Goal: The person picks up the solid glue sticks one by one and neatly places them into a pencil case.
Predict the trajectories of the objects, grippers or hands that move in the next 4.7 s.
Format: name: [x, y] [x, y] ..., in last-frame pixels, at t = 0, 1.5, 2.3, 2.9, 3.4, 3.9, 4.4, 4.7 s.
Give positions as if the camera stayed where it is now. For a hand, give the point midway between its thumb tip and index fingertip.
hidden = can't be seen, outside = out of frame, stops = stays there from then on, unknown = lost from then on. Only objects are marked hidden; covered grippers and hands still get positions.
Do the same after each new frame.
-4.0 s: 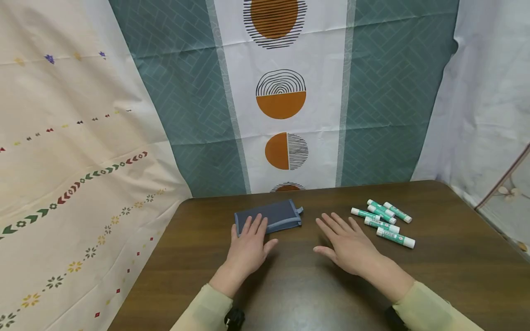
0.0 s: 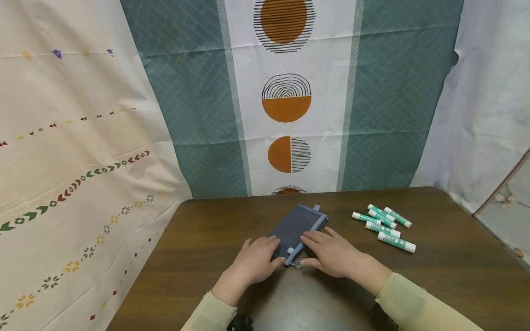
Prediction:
left hand: [281, 252] [298, 268] [300, 264] [300, 248] [309, 244] stops
right hand: [301, 251] [309, 234] [344, 228] [369, 233] [386, 237] [400, 240] [405, 246] [407, 247]

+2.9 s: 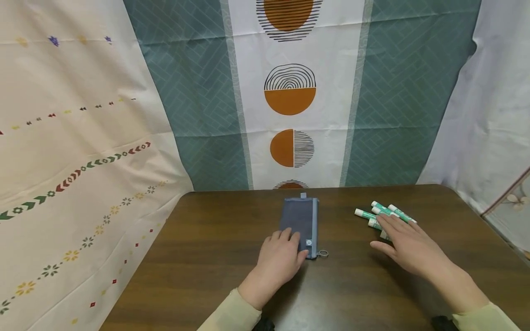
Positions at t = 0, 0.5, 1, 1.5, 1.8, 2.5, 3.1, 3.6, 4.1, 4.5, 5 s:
left hand: [300, 245] [309, 241] [310, 238] [310, 238] [309, 240] stops
right hand: [371, 231] [389, 236] [403, 240] [408, 246] [411, 247] stops

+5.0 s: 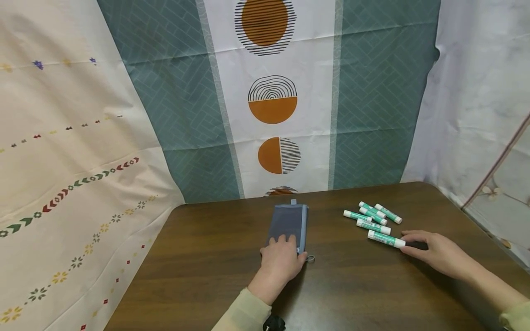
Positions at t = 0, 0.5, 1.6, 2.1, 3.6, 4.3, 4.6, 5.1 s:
blue mesh pencil case: [287, 232] [287, 232] [288, 231] [285, 232] [276, 226] stops
green and white glue stick: [387, 239] [387, 230] [341, 229] [325, 227] [312, 232] [310, 233] stops
left hand: [297, 247] [294, 247] [292, 252] [291, 254] [284, 244] [280, 242] [279, 245] [279, 247]
right hand: [399, 246] [399, 237] [350, 234] [333, 231] [321, 237] stops

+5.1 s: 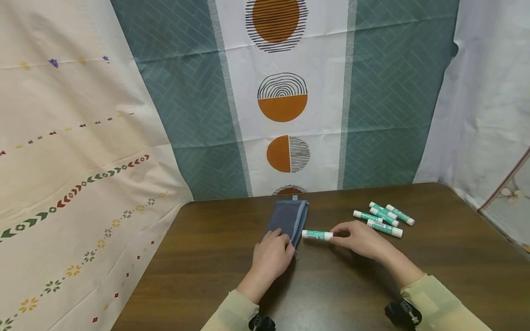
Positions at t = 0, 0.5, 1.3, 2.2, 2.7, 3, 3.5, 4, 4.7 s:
green and white glue stick: [317, 235] [312, 241] [302, 243] [296, 248] [295, 249] hidden hidden hidden hidden
left hand: [287, 247] [288, 254] [293, 253] [297, 258] stops
right hand: [327, 239] [321, 244] [310, 246] [303, 252] [305, 252] [303, 252] stops

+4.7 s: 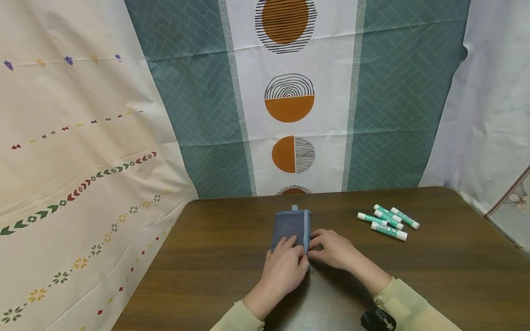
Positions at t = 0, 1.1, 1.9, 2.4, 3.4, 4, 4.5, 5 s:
left hand: [303, 261] [302, 259] [294, 257] [289, 258] [291, 255] [293, 250] [291, 249] [291, 246]
right hand: [305, 256] [349, 239] [382, 234] [386, 233] [398, 233] stops

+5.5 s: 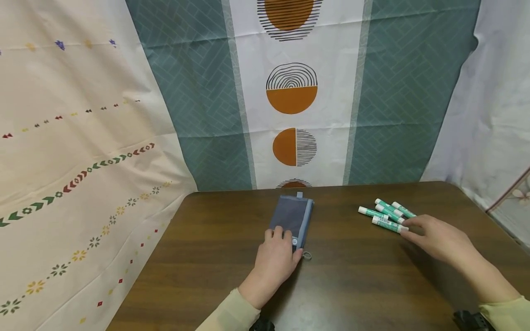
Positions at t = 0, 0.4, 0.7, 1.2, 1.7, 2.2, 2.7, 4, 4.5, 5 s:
green and white glue stick: [390, 225] [390, 225] [390, 225] [390, 225] [390, 225] [390, 227] [391, 227] [340, 225] [319, 229] [307, 233]
right hand: [401, 229] [402, 229] [403, 230] [408, 232] [405, 233] [404, 235] [405, 236] [352, 233] [331, 236] [319, 239]

